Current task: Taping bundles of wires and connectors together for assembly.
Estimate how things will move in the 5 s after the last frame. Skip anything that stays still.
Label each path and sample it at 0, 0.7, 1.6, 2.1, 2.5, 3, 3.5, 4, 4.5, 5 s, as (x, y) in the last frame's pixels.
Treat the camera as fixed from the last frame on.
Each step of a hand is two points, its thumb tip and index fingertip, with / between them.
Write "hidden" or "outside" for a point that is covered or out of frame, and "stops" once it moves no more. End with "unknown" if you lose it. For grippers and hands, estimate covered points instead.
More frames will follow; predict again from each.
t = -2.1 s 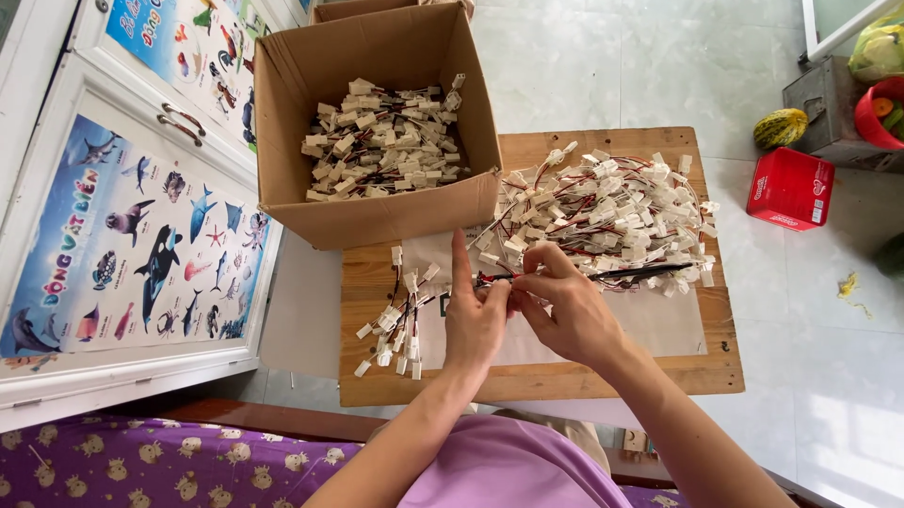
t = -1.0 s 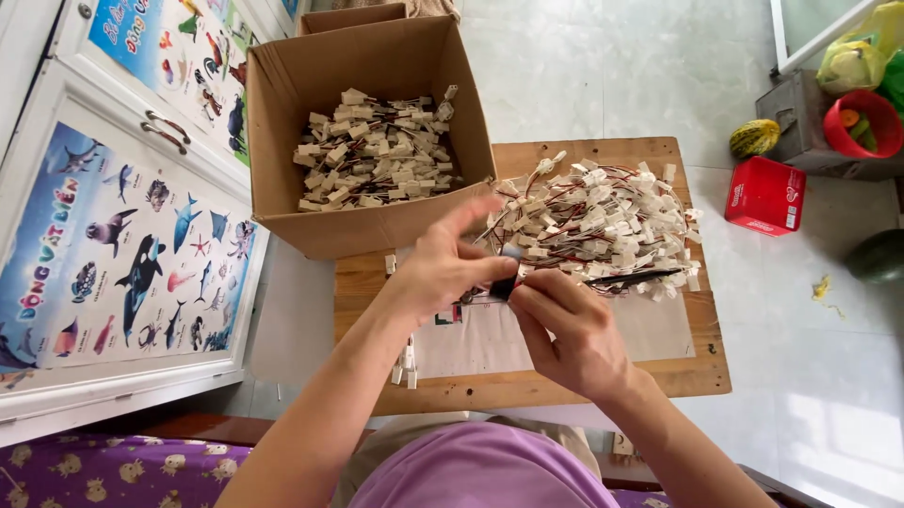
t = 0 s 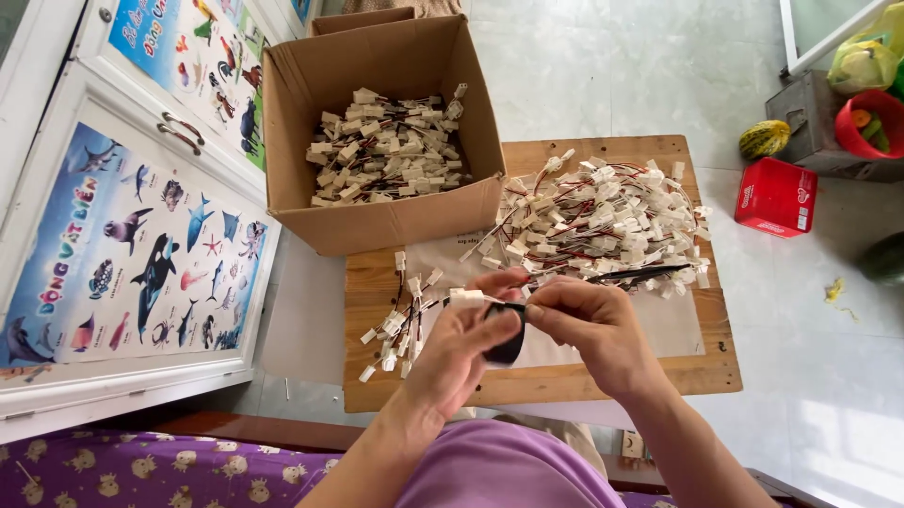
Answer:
black electrical tape roll: (504, 334) (491, 372) (435, 320) (388, 290) (457, 263) (461, 255) (437, 288) (438, 289) (502, 333) (502, 322)
wire bundle with white connectors: (517, 306) (505, 337) (463, 334) (415, 332) hidden hidden hidden hidden hidden hidden
wire bundle with white connectors: hidden hidden hidden (533, 274) (538, 281) (512, 277) (501, 288) (501, 289) (512, 292) (509, 291)
left hand: (502, 316)/(520, 297) (491, 344)/(490, 359) (466, 324)/(450, 300) (425, 295)/(387, 275) (489, 269)/(465, 247) (501, 266)/(483, 241) (470, 282)/(450, 269) (465, 299)/(448, 277) (507, 336)/(451, 268) (501, 302)/(439, 249)
right hand: (536, 313)/(529, 318) (513, 341)/(507, 331) (465, 360)/(463, 363) (541, 289)/(539, 285) (558, 296)/(555, 289) (515, 290)/(512, 282) (516, 285)/(517, 282) (516, 293)/(516, 288) (524, 302)/(519, 295) (519, 306)/(506, 292)

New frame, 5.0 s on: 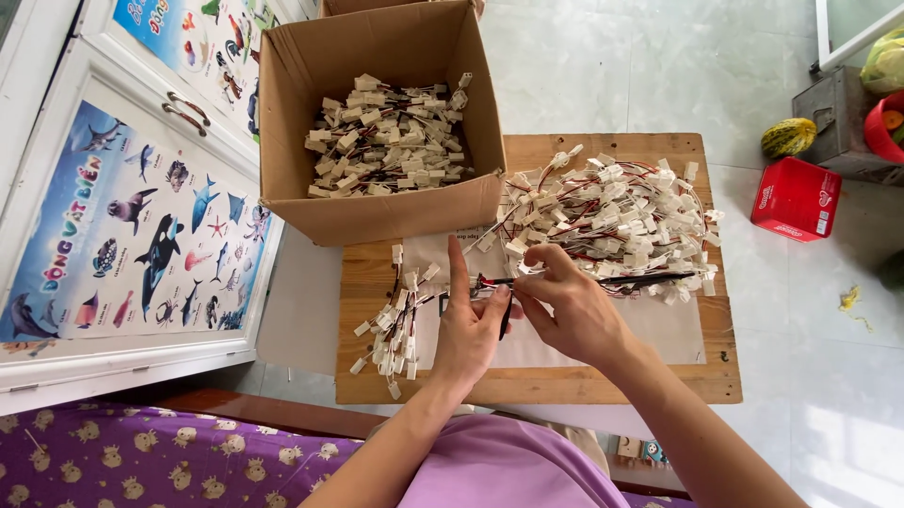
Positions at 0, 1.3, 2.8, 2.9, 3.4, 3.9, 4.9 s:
black electrical tape roll: (506, 313) (506, 318) (510, 322) (497, 353) (478, 328) (482, 383) (405, 295)
wire bundle with white connectors: (514, 282) (520, 278) (514, 310) (505, 313) (492, 314) (502, 352) (446, 333)
left hand: (506, 293)/(445, 237) (489, 254)/(492, 248) (467, 318)/(473, 244) (469, 322)/(490, 243) (490, 329)/(490, 281) (496, 340)/(502, 354) (438, 294)/(422, 279)
right hand: (523, 298)/(511, 283) (533, 301)/(529, 298) (527, 315)/(514, 321) (527, 311)/(518, 319) (501, 320)/(502, 298) (506, 337)/(499, 327) (466, 334)/(440, 314)

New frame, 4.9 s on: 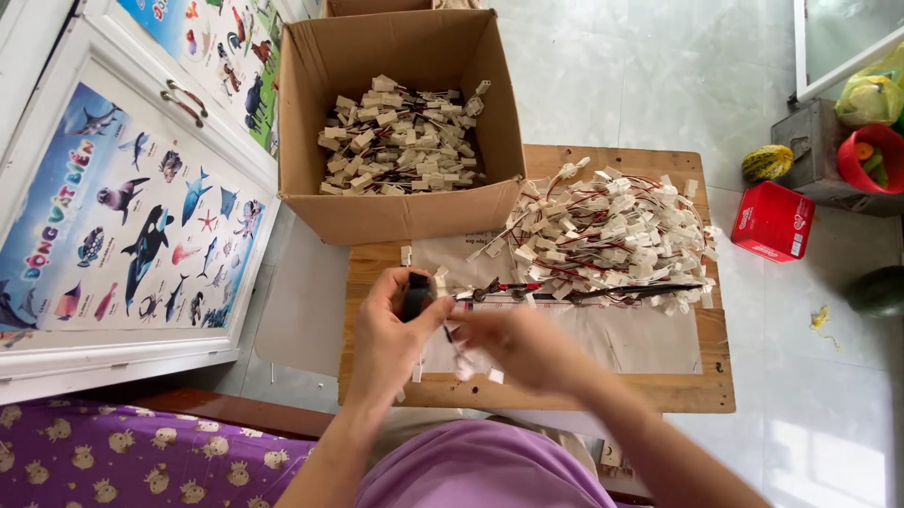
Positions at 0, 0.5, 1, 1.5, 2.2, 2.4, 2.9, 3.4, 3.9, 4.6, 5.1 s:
black electrical tape roll: (415, 298) (397, 292) (434, 282) (460, 312) (517, 312) (521, 316) (518, 315) (514, 297) (531, 302) (517, 305) (489, 370)
wire bundle with white connectors: (455, 339) (420, 324) hidden hidden hidden hidden hidden hidden hidden hidden hidden
wire bundle with white connectors: hidden hidden (518, 277) (497, 287) (521, 287) (525, 290) (528, 292) (534, 285) (540, 284) (524, 307) (506, 331)
left hand: (450, 298)/(433, 282) (425, 287)/(404, 271) (453, 276)/(452, 265) (473, 313)/(414, 239) (516, 306)/(456, 244) (520, 297)/(464, 240) (513, 309)/(456, 255) (529, 295)/(517, 235) (525, 345)/(510, 318) (523, 338)/(514, 314) (502, 343)/(509, 341)
right hand: (473, 341)/(447, 319) (572, 240)/(559, 241) (521, 283)/(512, 276) (505, 291)/(497, 289) (536, 303)/(530, 302) (533, 308)/(531, 306) (536, 292)/(536, 288) (530, 330)/(523, 324) (562, 295)/(552, 308) (536, 317)/(534, 338) (517, 340)/(512, 326)

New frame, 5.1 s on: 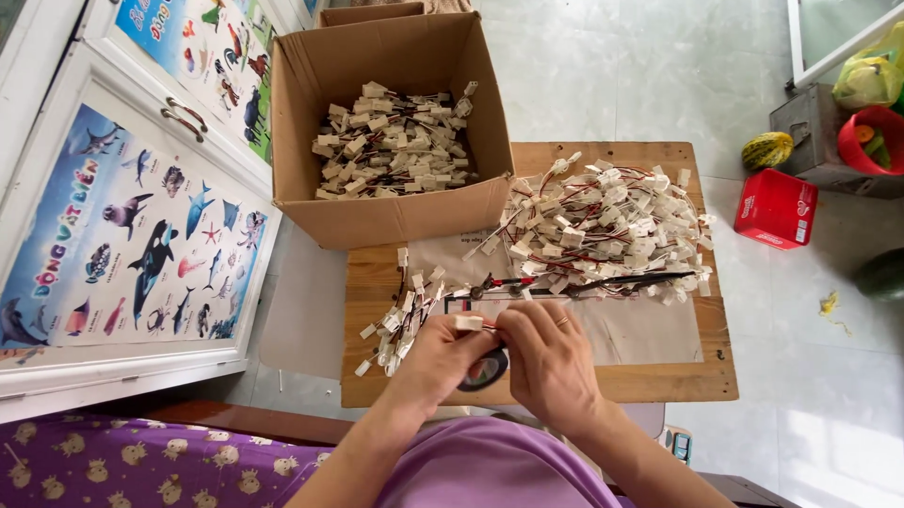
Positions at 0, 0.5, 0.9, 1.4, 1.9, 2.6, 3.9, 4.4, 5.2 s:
black electrical tape roll: (483, 367) (464, 286) (430, 281) (372, 279) (442, 249) (474, 253) (511, 313) (513, 318) (517, 270)
wire bundle with white connectors: (497, 327) (503, 333) (461, 339) (421, 326) hidden hidden hidden hidden hidden
wire bundle with white connectors: hidden hidden hidden hidden (512, 257) (531, 248) (516, 288) (519, 290) (538, 282)
left hand: (494, 339)/(502, 337) (485, 302)/(471, 270) (460, 289)/(441, 262) (405, 280)/(365, 253) (472, 252)/(446, 228) (509, 265)/(482, 237) (512, 307)/(452, 242) (506, 297)/(463, 239) (540, 268)/(513, 207)
right hand: (507, 335)/(502, 321) (500, 343)/(494, 338) (479, 330)/(463, 310) (521, 212)/(514, 201) (550, 268)/(505, 266) (539, 253)/(524, 240) (529, 304)/(521, 295) (527, 314)/(519, 302) (532, 315)/(526, 304)

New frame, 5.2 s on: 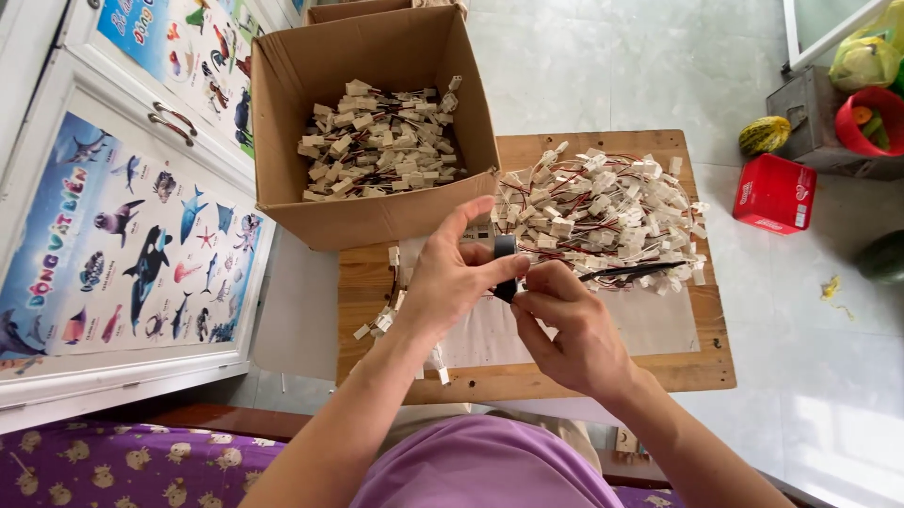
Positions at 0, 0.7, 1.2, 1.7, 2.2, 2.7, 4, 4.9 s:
black electrical tape roll: (504, 268) (514, 270) (496, 308) (477, 369) (454, 350) (440, 285) (434, 268) (497, 310)
wire bundle with white connectors: (525, 279) (495, 295) (494, 314) (496, 335) (518, 312) (480, 316) hidden hidden
left hand: (525, 266)/(500, 204) (483, 308)/(491, 288) (494, 335)/(491, 291) (490, 327)/(491, 350) (468, 334)/(474, 342) (472, 293)/(446, 269) (470, 266)/(448, 253) (499, 300)/(440, 244)
right hand: (520, 313)/(513, 302) (510, 308)/(494, 301) (503, 328)/(511, 343) (504, 340)/(495, 325) (520, 315)/(509, 298) (487, 331)/(480, 335) (499, 272)/(497, 265) (515, 297)/(508, 287)

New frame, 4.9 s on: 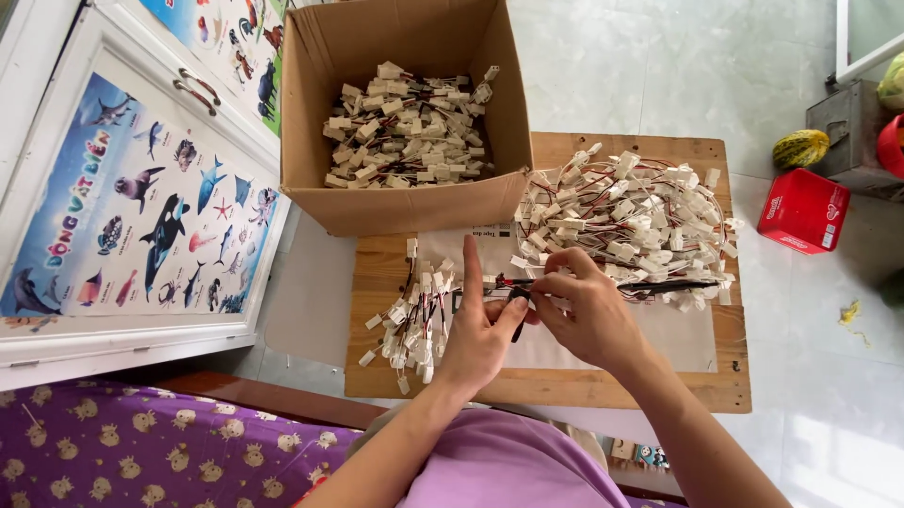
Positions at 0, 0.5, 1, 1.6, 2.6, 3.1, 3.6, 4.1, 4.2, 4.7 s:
black electrical tape roll: (518, 310) (521, 316) (534, 276) (544, 266) (519, 302) (493, 371) (457, 291) (411, 269) (398, 265) (470, 278)
wire bundle with white connectors: (525, 284) (532, 290) (545, 285) (545, 294) (523, 309) (513, 335) (497, 323) (445, 313) (441, 320) hidden
wire bundle with white connectors: hidden hidden hidden (531, 343) (531, 343) (531, 343) (531, 343) (531, 343) (534, 336) (514, 291)
left hand: (521, 301)/(465, 238) (525, 293)/(472, 236) (503, 248)/(491, 218) (523, 286)/(520, 220) (522, 332)/(519, 275) (513, 327)/(522, 338) (496, 306)/(481, 278) (447, 288)/(417, 270) (446, 277)/(409, 257) (512, 292)/(491, 267)
right hand: (538, 299)/(531, 289) (535, 312)/(533, 294) (552, 298)/(548, 283) (551, 310)/(546, 302) (538, 321)/(533, 329) (523, 337)/(519, 328) (499, 342)/(497, 343) (558, 351)/(522, 341) (545, 353)/(535, 345) (516, 288)/(508, 270)

